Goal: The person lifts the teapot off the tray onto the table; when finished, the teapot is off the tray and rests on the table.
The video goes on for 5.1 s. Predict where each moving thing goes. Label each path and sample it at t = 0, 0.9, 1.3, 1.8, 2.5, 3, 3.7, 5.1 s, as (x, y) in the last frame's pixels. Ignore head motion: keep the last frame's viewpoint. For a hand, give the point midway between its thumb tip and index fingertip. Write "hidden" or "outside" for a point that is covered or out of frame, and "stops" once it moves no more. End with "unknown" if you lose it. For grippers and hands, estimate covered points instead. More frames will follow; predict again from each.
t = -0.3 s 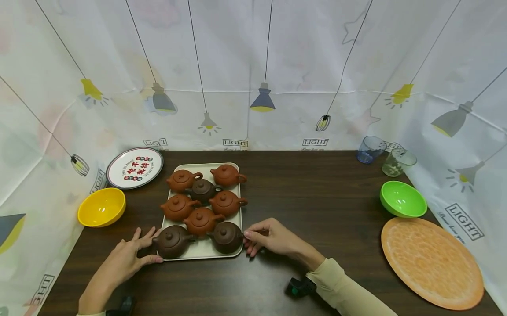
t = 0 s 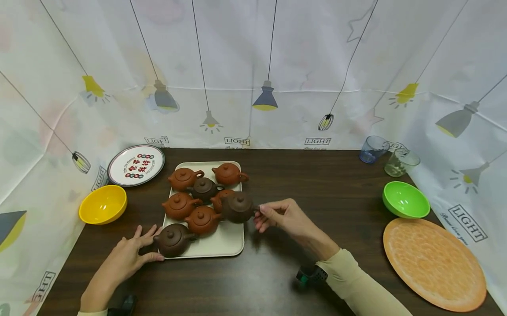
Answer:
dark brown clay teapot: (238, 207) (255, 159) stops
dark brown clay teapot: (173, 240) (173, 240) (173, 240) (173, 240) (173, 239) (173, 243) (225, 251) (277, 159)
right hand: (265, 210) (269, 165) (269, 165) (227, 201) (193, 251) (193, 256) (251, 269) (288, 164)

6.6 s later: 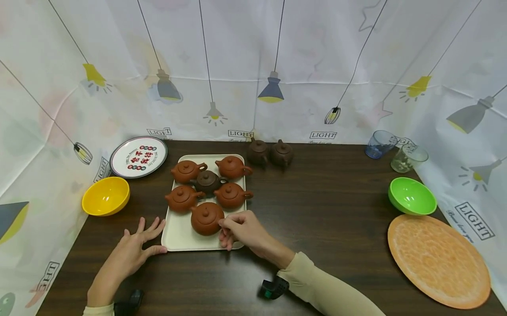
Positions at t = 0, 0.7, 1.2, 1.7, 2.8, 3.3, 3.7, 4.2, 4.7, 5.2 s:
red clay teapot: (207, 219) (279, 193) (313, 169) (308, 153) stops
red clay teapot: (231, 195) (231, 195) (231, 195) (231, 195) (231, 195) (231, 195) (229, 197) (236, 196) (276, 187) (321, 180)
right hand: (231, 227) (299, 206) (325, 181) (316, 163) (280, 179) (253, 194) (251, 204) (261, 203) (298, 195) (338, 190)

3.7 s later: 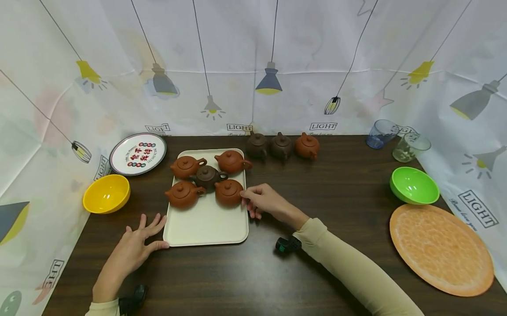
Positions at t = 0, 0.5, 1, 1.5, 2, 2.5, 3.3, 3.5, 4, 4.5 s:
red clay teapot: (229, 192) (236, 191) (275, 181) (322, 173) (339, 146) (334, 143) stops
right hand: (251, 198) (261, 198) (299, 189) (339, 182) (350, 155) (345, 151) (300, 144) (265, 157) (219, 188) (208, 195)

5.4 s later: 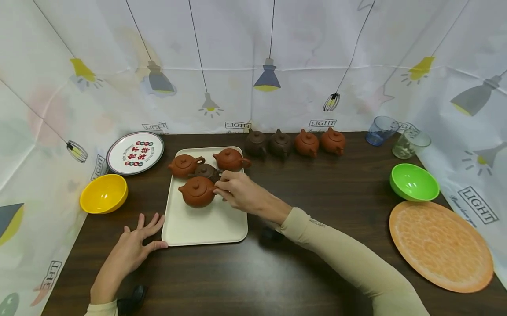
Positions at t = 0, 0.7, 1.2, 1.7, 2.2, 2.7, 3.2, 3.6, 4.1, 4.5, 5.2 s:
red clay teapot: (198, 191) (272, 176) stops
dark brown clay teapot: (206, 172) (206, 172) (206, 172) (206, 172) (206, 172) (206, 177) (206, 178) (210, 184) (263, 216) (312, 206) (308, 170)
right hand: (225, 191) (295, 174) (295, 175) (271, 167) (234, 177) (228, 177) (227, 179) (233, 185) (288, 215) (336, 209) (327, 173)

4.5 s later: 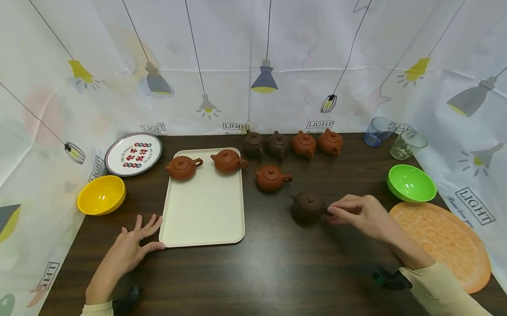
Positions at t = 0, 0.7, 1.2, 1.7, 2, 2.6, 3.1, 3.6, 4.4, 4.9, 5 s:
dark brown clay teapot: (308, 207) (304, 171) stops
red clay teapot: (227, 161) (227, 161) (227, 161) (227, 161) (227, 161) (227, 161) (239, 154) (292, 166) (336, 172) stops
right hand: (333, 210) (324, 174) (321, 167) (272, 158) (251, 164) (249, 161) (264, 156) (318, 169) (359, 177) (355, 174) (350, 167)

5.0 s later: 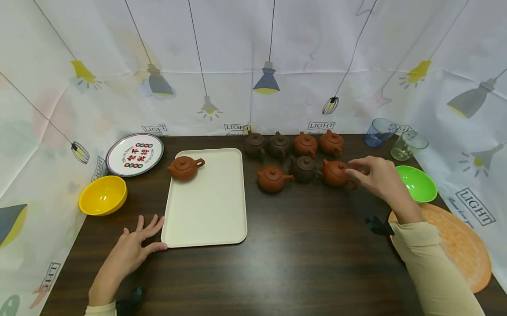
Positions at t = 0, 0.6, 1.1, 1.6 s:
right hand: (352, 168) (287, 165) (235, 165) (212, 162)

